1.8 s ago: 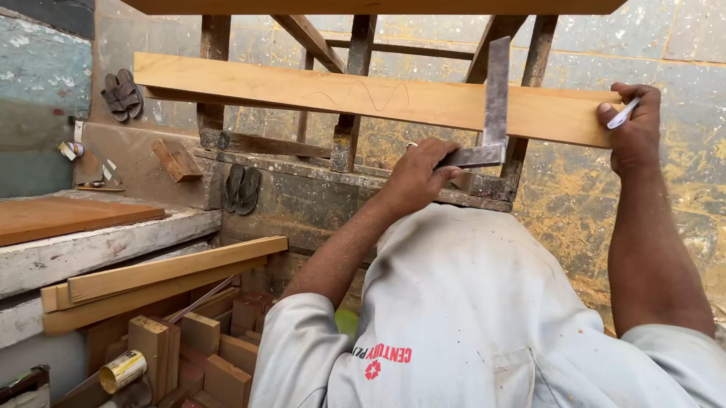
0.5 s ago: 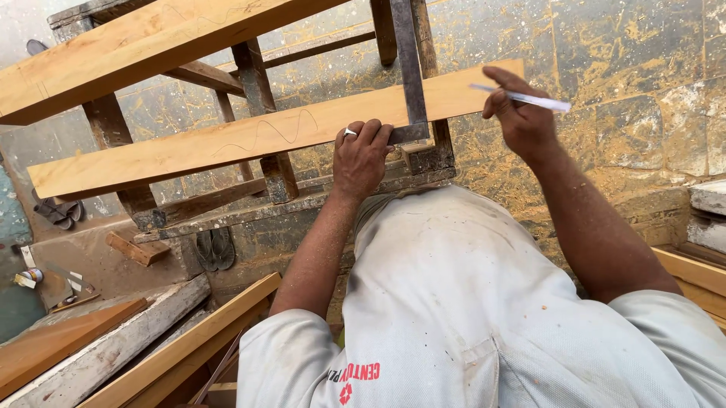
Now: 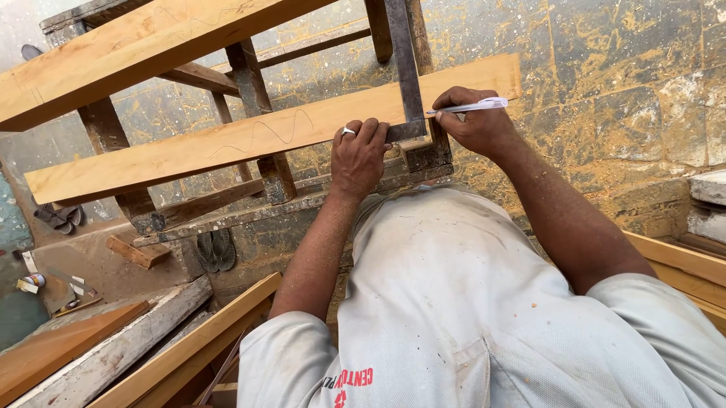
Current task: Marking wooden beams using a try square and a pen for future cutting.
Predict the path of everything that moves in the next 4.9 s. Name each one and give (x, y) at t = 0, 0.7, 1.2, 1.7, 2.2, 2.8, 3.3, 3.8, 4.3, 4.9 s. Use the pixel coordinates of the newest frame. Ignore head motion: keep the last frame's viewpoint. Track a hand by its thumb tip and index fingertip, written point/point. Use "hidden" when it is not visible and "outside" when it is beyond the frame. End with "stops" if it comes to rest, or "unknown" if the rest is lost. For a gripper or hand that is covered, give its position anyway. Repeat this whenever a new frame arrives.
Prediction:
metal try square: (410, 88) (411, 86) (410, 85) (410, 82) (411, 81) (449, 68) (448, 70) (449, 71) (450, 65) (452, 64)
white ballpoint pen: (468, 107) (463, 118) (473, 92) (450, 78) (456, 69) (513, 60) (496, 58) (518, 72) (508, 73) (510, 95)
left hand: (391, 146)/(382, 124) (390, 145)/(383, 123) (386, 141)/(386, 124) (390, 141)/(386, 121) (390, 143)/(386, 122) (427, 132)/(426, 107) (427, 131)/(423, 109) (427, 130)/(424, 107) (430, 129)/(428, 105) (430, 129)/(429, 104)
right hand: (440, 115)/(439, 109) (438, 127)/(437, 124) (439, 99)/(441, 94) (426, 76)/(426, 70) (431, 79)/(431, 75) (482, 61)/(478, 55) (475, 54)/(473, 50) (491, 75)/(489, 70) (481, 81)/(484, 81) (482, 102)/(483, 101)

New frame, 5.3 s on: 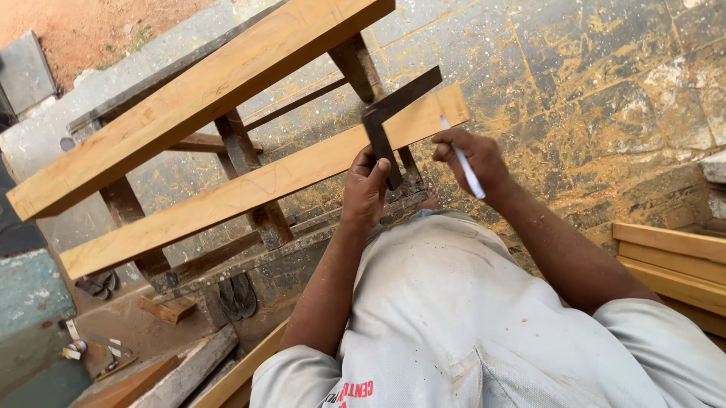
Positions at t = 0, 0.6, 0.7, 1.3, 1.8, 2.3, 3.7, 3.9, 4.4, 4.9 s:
metal try square: (388, 108) (283, 194) (270, 196) (257, 189) (257, 190) (258, 186) (257, 180) (257, 172) (249, 173) (238, 200)
white ballpoint pen: (463, 159) (349, 208) (340, 209) (315, 214) (312, 209) (246, 184) (229, 190) (229, 194) (236, 209) (219, 198)
wooden beam with wavy pen mark: (272, 181) (272, 181) (272, 181) (281, 204) (258, 221) stops
left hand: (390, 160)/(389, 145) (330, 212)/(330, 208) (317, 217)/(322, 219) (235, 215)/(220, 222) (298, 212)/(294, 205) (297, 207)/(293, 199) (299, 205)/(300, 196) (304, 203)/(303, 194) (295, 206)/(295, 195) (276, 220)/(274, 215)
right hand: (437, 148)/(435, 142) (344, 217)/(331, 206) (336, 217)/(323, 206) (312, 219)/(299, 211) (310, 216)/(295, 206) (242, 200)/(251, 194) (231, 207)/(235, 197) (234, 214)/(241, 203) (240, 225)/(242, 219) (222, 216)/(225, 206)

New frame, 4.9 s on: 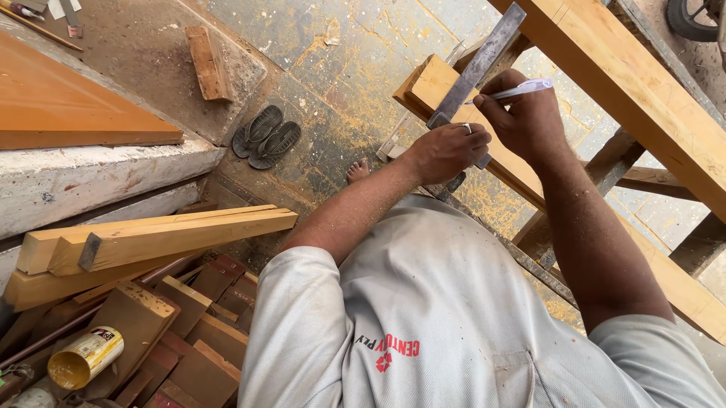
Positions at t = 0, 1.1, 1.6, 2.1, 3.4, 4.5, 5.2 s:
metal try square: (463, 87) (467, 76) (452, 77) (457, 72) (476, 128) (463, 89) (460, 88)
white ballpoint pen: (512, 92) (481, 79) (498, 72) (462, 66) (538, 189) (603, 170) (483, 58)
wooden beam with wavy pen mark: (590, 205) (590, 205) (590, 205) (590, 205) (561, 199) (534, 192) (534, 192)
left hand: (476, 157)/(477, 149) (469, 153)/(474, 152) (460, 147)/(469, 142) (454, 148)/(467, 143) (481, 204)/(500, 185) (479, 155)/(483, 146) (481, 160)/(486, 148)
right hand: (477, 100)/(489, 97) (448, 90)/(455, 86) (463, 83)/(475, 82) (434, 88)/(444, 83) (526, 207)/(540, 179) (575, 153)/(583, 136) (454, 75)/(462, 77)

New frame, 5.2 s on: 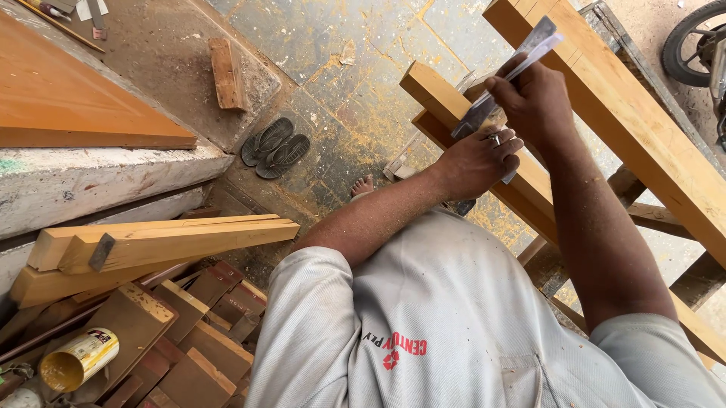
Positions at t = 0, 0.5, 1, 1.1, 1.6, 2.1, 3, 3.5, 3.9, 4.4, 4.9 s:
metal try square: (488, 100) (469, 83) (471, 78) (471, 79) (473, 84) (466, 87) (569, 181) (594, 200) (592, 209) stops
white ballpoint pen: (516, 71) (523, 95) (509, 83) (504, 81) (503, 75) (495, 54) (571, 198) (647, 280) (612, 274) (625, 279) (614, 270)
wooden beam with wavy pen mark: (556, 210) (556, 210) (556, 210) (556, 210) (556, 210) (556, 210) (556, 210) (520, 165) (537, 159) (571, 179) (568, 178)
left hand: (503, 171)/(509, 160) (483, 150)/(484, 144) (488, 149)/(483, 141) (488, 149)/(487, 140) (488, 152)/(485, 147) (486, 152)/(489, 142) (518, 222)/(535, 197) (545, 220)/(561, 202) (542, 223)/(563, 210) (541, 224)/(567, 211) (544, 223)/(569, 212)
right hand: (486, 86)/(493, 89) (487, 99)/(503, 97) (473, 91)/(487, 90) (472, 89)/(485, 89) (471, 85)/(483, 83) (465, 70)/(473, 75) (546, 187)/(572, 181) (642, 268)/(653, 275) (601, 262)/(610, 266) (624, 269)/(630, 268) (616, 254)/(616, 248)

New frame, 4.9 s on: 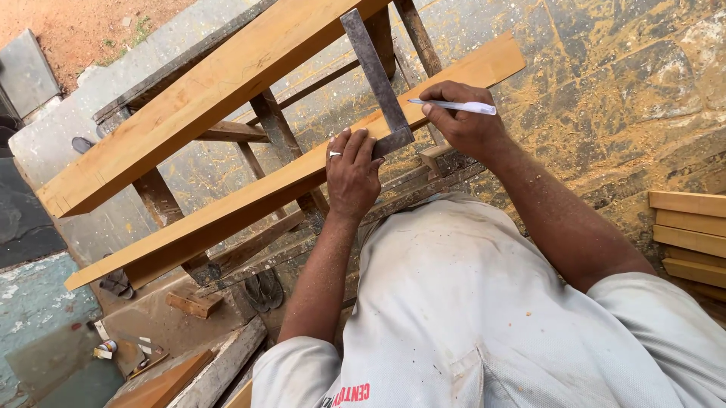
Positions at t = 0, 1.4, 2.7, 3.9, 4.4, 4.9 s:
metal try square: (386, 97) (434, 75) (461, 90) (561, 154) (562, 167) (514, 174)
white ballpoint pen: (455, 105) (506, 72) (543, 87) (582, 178) (580, 185) (534, 189)
wooden beam with dark knots: (301, 190) (301, 190) (301, 190) hidden hidden (282, 177)
left hand: (380, 162)/(371, 139) (419, 138)/(415, 109) (438, 148)/(429, 123) unknown
right hand: (426, 106)/(426, 97) (478, 69)/(475, 69) (512, 86)/(522, 65) (553, 181)/(590, 160) (550, 186)/(587, 170) (508, 196)/(538, 173)

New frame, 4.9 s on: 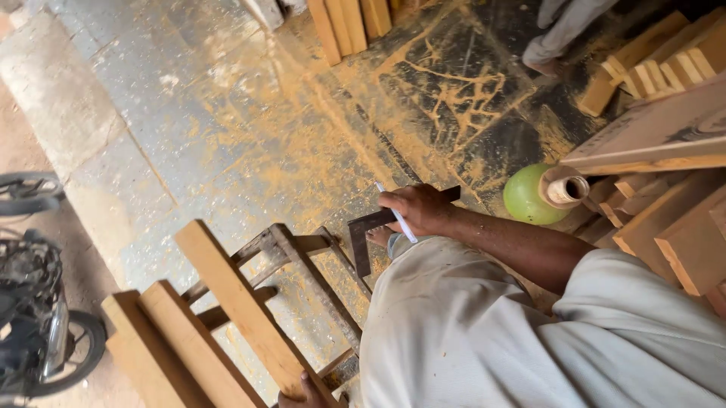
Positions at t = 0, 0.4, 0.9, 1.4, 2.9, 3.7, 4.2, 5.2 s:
metal try square: (377, 219) (407, 204) (410, 183) (393, 166) (341, 223) stops
white ballpoint pen: (396, 212) (444, 203) (454, 179) (440, 159) (380, 180) (370, 197) (370, 182) (364, 200)
wooden beam with dark knots: (284, 363) (278, 289) (287, 280) (292, 295) (325, 333) stops
left hand: (305, 379)/(283, 396) (287, 297)/(265, 300) (291, 279)/(279, 284) (320, 281)/(273, 281) (380, 253)/(359, 250) stops
right hand: (390, 231)/(386, 204) (422, 217)/(428, 200) (427, 191)/(439, 172) (414, 183)/(424, 157) (368, 204)/(363, 201) (367, 216)/(363, 214) (366, 206)/(363, 205) (356, 212)/(350, 211)

